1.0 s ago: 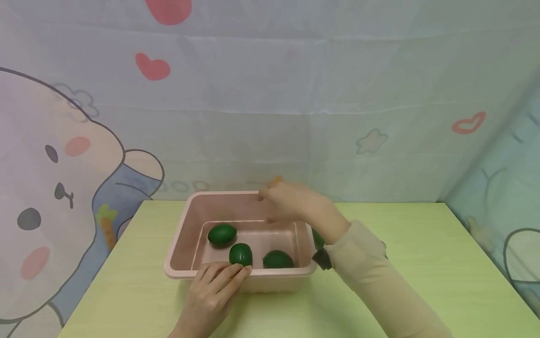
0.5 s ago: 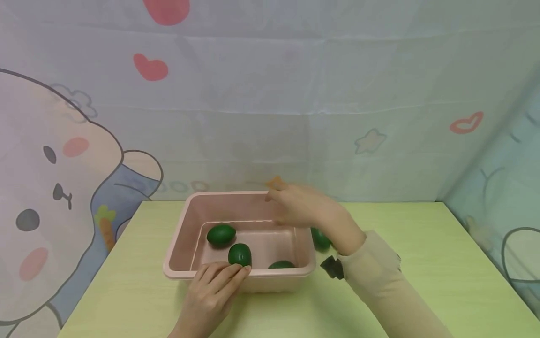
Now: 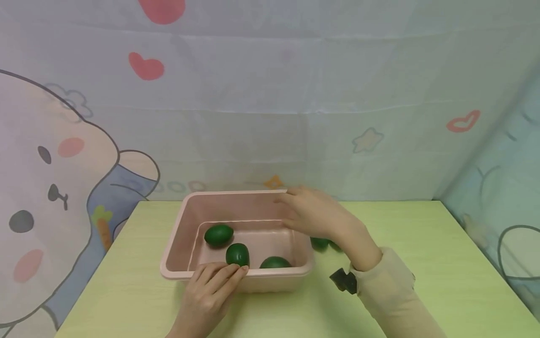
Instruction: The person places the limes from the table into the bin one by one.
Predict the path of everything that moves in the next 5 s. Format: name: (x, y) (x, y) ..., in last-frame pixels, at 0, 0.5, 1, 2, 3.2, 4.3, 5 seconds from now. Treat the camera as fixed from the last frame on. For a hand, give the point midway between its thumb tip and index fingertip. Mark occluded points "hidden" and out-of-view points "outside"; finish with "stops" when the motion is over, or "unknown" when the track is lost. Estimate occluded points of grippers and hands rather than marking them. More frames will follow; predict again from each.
right hand: (275, 209) (281, 209) (292, 215) (313, 231) (334, 243) (351, 249) (355, 251)

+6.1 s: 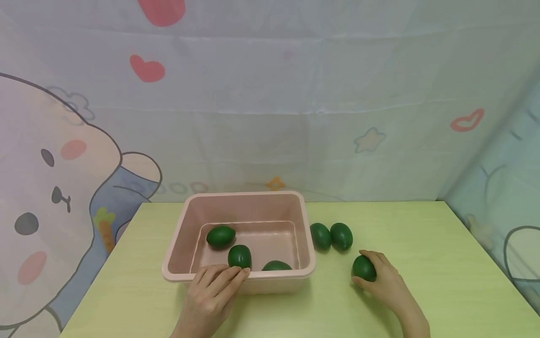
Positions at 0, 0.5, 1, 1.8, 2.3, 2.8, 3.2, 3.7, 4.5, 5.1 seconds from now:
green lime: (364, 269) (365, 269) (366, 269) (369, 262) (368, 257) (364, 252) (362, 247) (355, 239) (341, 227) (328, 217)
right hand: (349, 258) (349, 258) (350, 257) (353, 251) (352, 248) (349, 243) (345, 239) (338, 232) (325, 222) (314, 212)

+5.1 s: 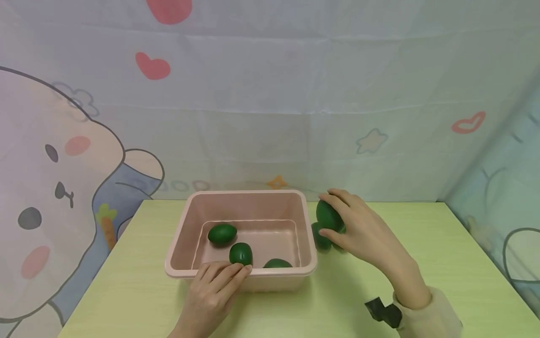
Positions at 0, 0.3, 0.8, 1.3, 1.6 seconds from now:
green lime: (330, 215) (321, 208) (306, 200) (292, 196) (281, 194)
right hand: (316, 211) (307, 205) (292, 197) (278, 196) (271, 195)

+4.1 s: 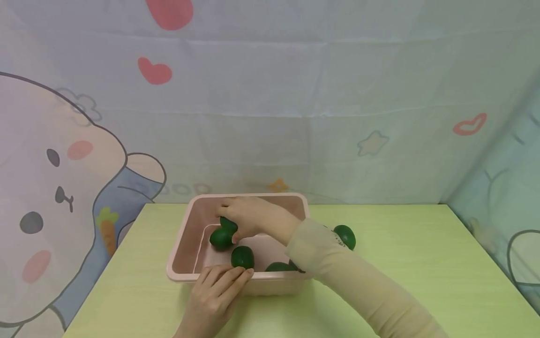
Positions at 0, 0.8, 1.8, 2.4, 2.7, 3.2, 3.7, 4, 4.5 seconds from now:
green lime: (229, 224) (266, 246) stops
right hand: (225, 225) (233, 229) (237, 212) (246, 204) (252, 201) (260, 201) (272, 205) (279, 206) (291, 208)

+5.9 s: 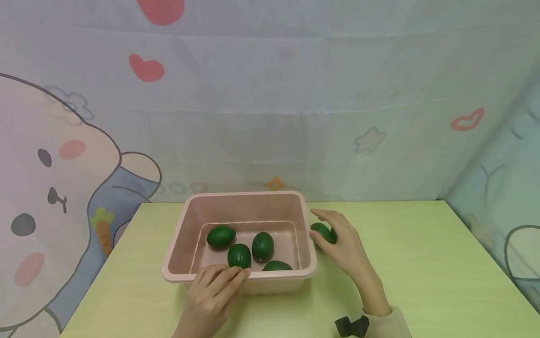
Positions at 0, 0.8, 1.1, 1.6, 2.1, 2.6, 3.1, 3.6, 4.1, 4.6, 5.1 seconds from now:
green lime: (334, 235) (334, 235) (334, 235) (334, 235) (342, 235) (341, 234) (342, 234) (343, 234) (344, 234) (350, 233) (352, 228)
right hand: (307, 219) (318, 223) (322, 223) (329, 227) (330, 230) (331, 230) (333, 229) (334, 229) (336, 229) (340, 227) (341, 223)

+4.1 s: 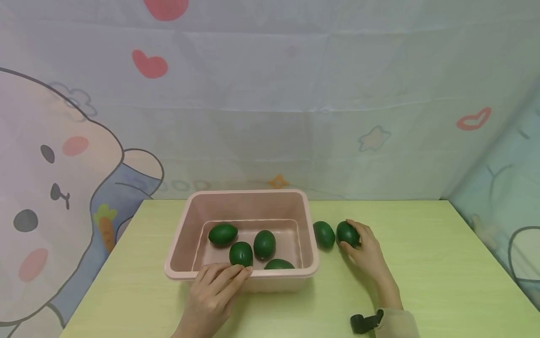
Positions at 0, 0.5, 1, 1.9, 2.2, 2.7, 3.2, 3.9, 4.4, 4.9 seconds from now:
green lime: (348, 234) (353, 232) (355, 227) (343, 221) (339, 217) (330, 211) (320, 204) (303, 200) (292, 195) (277, 193)
right hand: (338, 228) (342, 226) (343, 222) (332, 216) (328, 214) (320, 208) (311, 203) (293, 201) (283, 197) (269, 197)

